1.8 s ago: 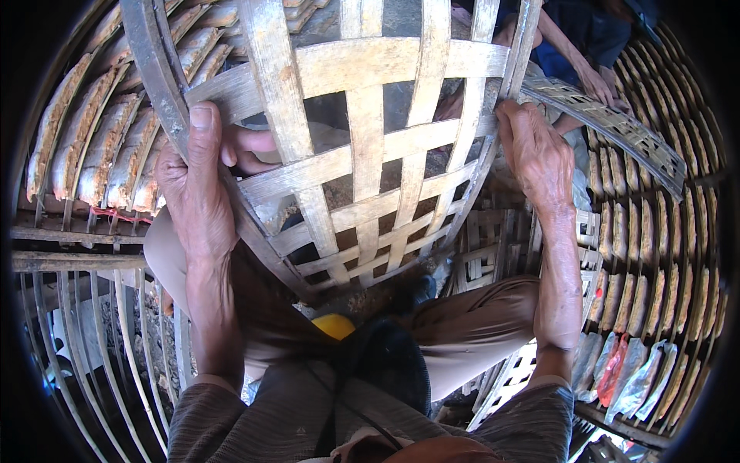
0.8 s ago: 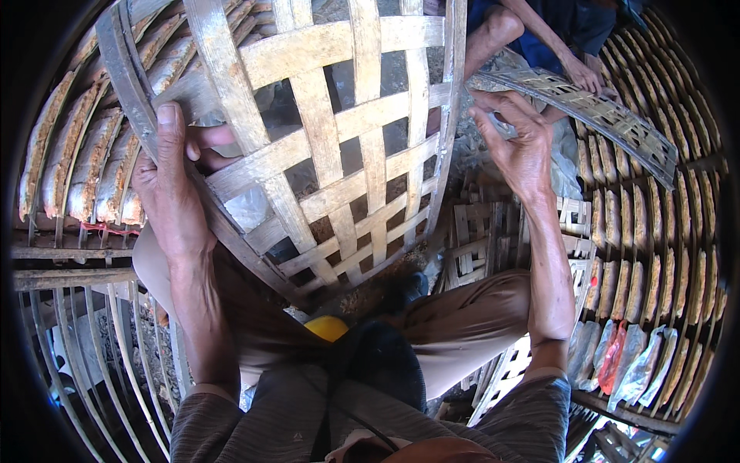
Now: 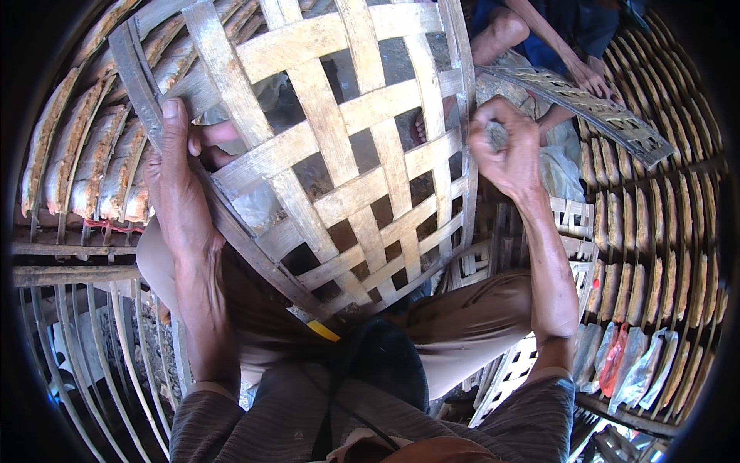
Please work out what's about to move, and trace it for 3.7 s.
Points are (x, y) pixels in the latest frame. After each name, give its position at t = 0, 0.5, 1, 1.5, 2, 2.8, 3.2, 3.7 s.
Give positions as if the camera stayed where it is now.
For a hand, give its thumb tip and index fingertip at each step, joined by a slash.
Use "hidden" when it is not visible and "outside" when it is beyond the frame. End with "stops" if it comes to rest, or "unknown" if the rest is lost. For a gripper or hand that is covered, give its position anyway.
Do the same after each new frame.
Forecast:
woven bamboo tray: (333, 130) (334, 125) (332, 123) (321, 109) (320, 119) (319, 113) (327, 113) (324, 109)
left hand: (169, 108)/(192, 145) (165, 106)/(187, 145) (163, 111)/(186, 150) (151, 112)/(180, 147) (149, 114)/(173, 147) (151, 114)/(178, 149) (148, 115)/(173, 142) (144, 119)/(168, 146)
right hand: (472, 123)/(479, 119) (460, 111)/(462, 88) (465, 105)/(472, 92) (474, 114)/(474, 104) (465, 124)/(462, 111) (500, 107)/(500, 97) (480, 106)/(482, 96) (466, 121)/(463, 108)

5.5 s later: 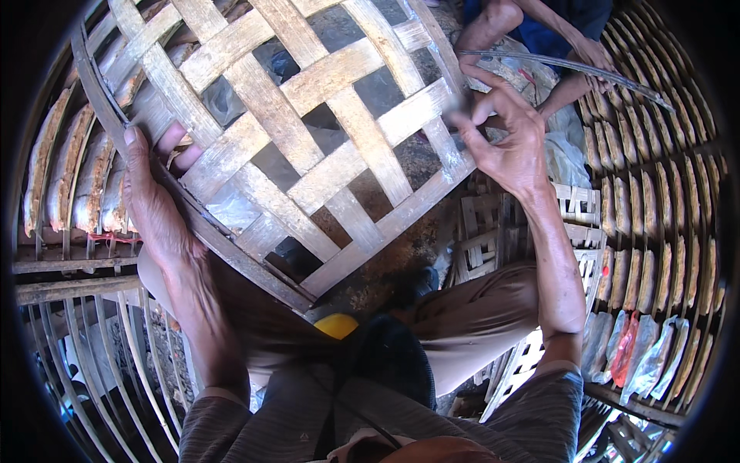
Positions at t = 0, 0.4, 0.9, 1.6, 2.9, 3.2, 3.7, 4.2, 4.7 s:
woven bamboo tray: (281, 106) (273, 104) (272, 98) (277, 93) (247, 87) (244, 85) (240, 82) stops
left hand: (135, 132)/(155, 122) (131, 131)/(157, 117) (129, 130)/(150, 121) (123, 138)/(142, 122) (115, 147)/(135, 130) stops
right hand: (461, 115)/(454, 85) (462, 110)/(456, 87) (491, 78)/(489, 87) (499, 75)/(476, 77) (449, 113)/(463, 77) (458, 123)/(475, 66) (455, 120)/(473, 69) (477, 136)/(451, 105) (483, 120)/(484, 106)

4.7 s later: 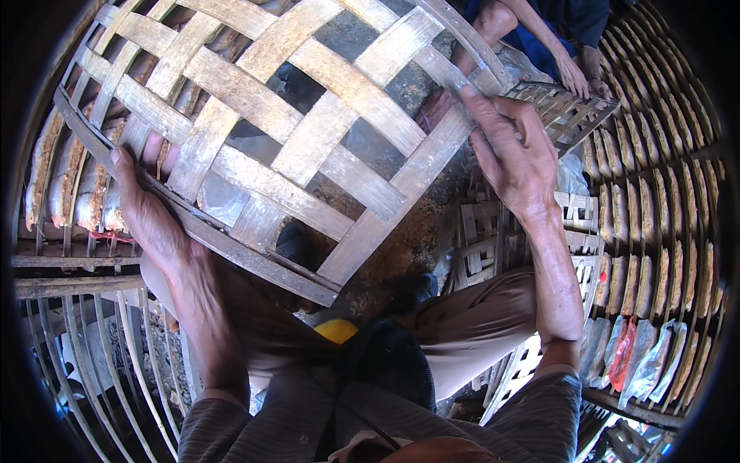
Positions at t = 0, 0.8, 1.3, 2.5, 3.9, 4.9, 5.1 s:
woven bamboo tray: (240, 95) (230, 95) (235, 94) (245, 91) (241, 97) (317, 145) (318, 153)
left hand: (120, 154)/(138, 139) (118, 155)/(137, 137) (118, 155)/(139, 136) (126, 150)/(143, 133) (122, 149)/(142, 135) (154, 119)/(177, 104) (156, 109)/(186, 98)
right hand: (478, 131)/(478, 117) (472, 132)/(471, 118) (471, 134)/(467, 97) (500, 118)/(523, 139) (484, 94)/(467, 98) (464, 113)/(478, 87) (407, 216)/(421, 93)

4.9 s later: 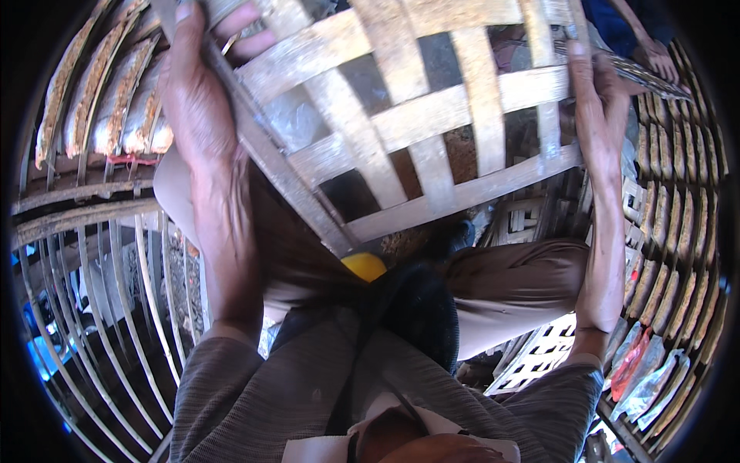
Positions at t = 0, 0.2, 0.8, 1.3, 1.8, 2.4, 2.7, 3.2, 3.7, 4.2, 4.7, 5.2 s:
woven bamboo tray: (387, 52) (384, 63) (373, 35) (404, 13) outside outside outside outside outside outside (462, 5) outside
left hand: (184, 16)/(214, 5) (187, 6)/outside (197, 5)/outside outside outside outside outside/(297, 6) (299, 5)/(306, 19) (243, 5)/(273, 26) (243, 7)/(270, 25) (257, 7)/(294, 7) (282, 1)/(302, 2)
right hand: (555, 57)/(564, 38) (487, 149)/(519, 20) (443, 252)/(455, 191) (383, 229)/(369, 130) (391, 223)/(366, 145) (397, 160)/(425, 37) (462, 126)/(481, 36) (602, 46)/(568, 44) (603, 49)/(601, 28) (588, 53)/(589, 51) (614, 55)/(589, 38) (621, 59)/(593, 53)

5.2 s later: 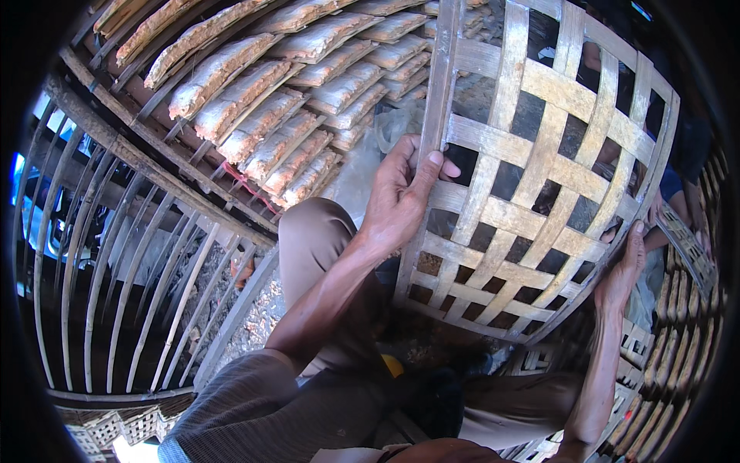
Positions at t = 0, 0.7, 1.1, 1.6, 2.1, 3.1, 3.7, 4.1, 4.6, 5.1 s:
woven bamboo tray: (543, 174) (529, 182) (520, 186) (517, 190) (508, 209) (500, 252) (536, 213) (527, 216) (508, 214) (518, 209)
left hand: (440, 151)/(447, 153) (424, 151)/(428, 151) (423, 138)/(427, 138) (415, 134)/(419, 139) (376, 120)/(407, 142) (398, 122)/(423, 141) (517, 296)/(506, 213) (495, 248)/(495, 209) (435, 147)/(445, 155) (404, 132)/(422, 152)
right hand: (641, 224)/(621, 222) (634, 228)/(610, 236) (631, 226)/(609, 232) (627, 227)/(604, 236) (614, 230)/(592, 234) (626, 224)/(598, 226) (581, 238)/(542, 207) (559, 254)/(527, 204) (616, 217)/(609, 211) (623, 222)/(597, 227)

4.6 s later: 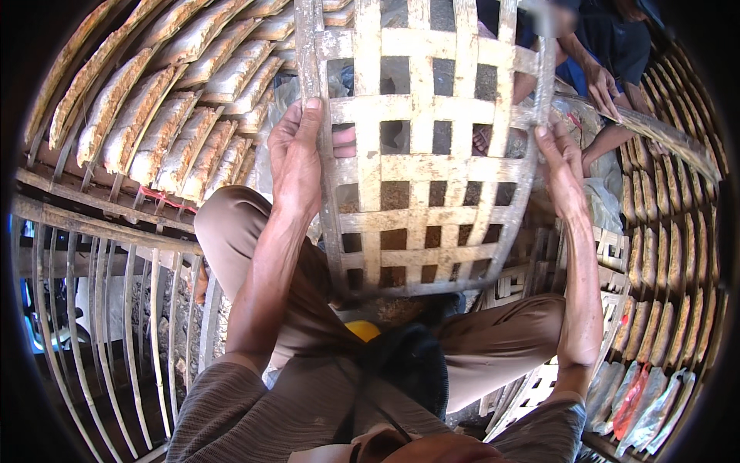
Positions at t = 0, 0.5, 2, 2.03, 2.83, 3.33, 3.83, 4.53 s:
woven bamboo tray: (422, 145) (429, 136) (427, 155) (427, 158) (418, 177) (436, 193) (408, 181) (428, 176)
left hand: (319, 99)/(336, 104) (281, 95)/(313, 109) (294, 94)/(328, 103) (293, 94)/(328, 103) (279, 98)/(317, 112) (313, 111)/(348, 129) (220, 100)/(251, 94) (292, 86)/(306, 100)
right hand: (550, 122)/(542, 118) (558, 124)/(529, 136) (563, 127)/(538, 142) (564, 127)/(538, 143) (558, 124)/(582, 95) (556, 136)/(566, 127) (524, 142)/(513, 130) (554, 137)/(535, 122)

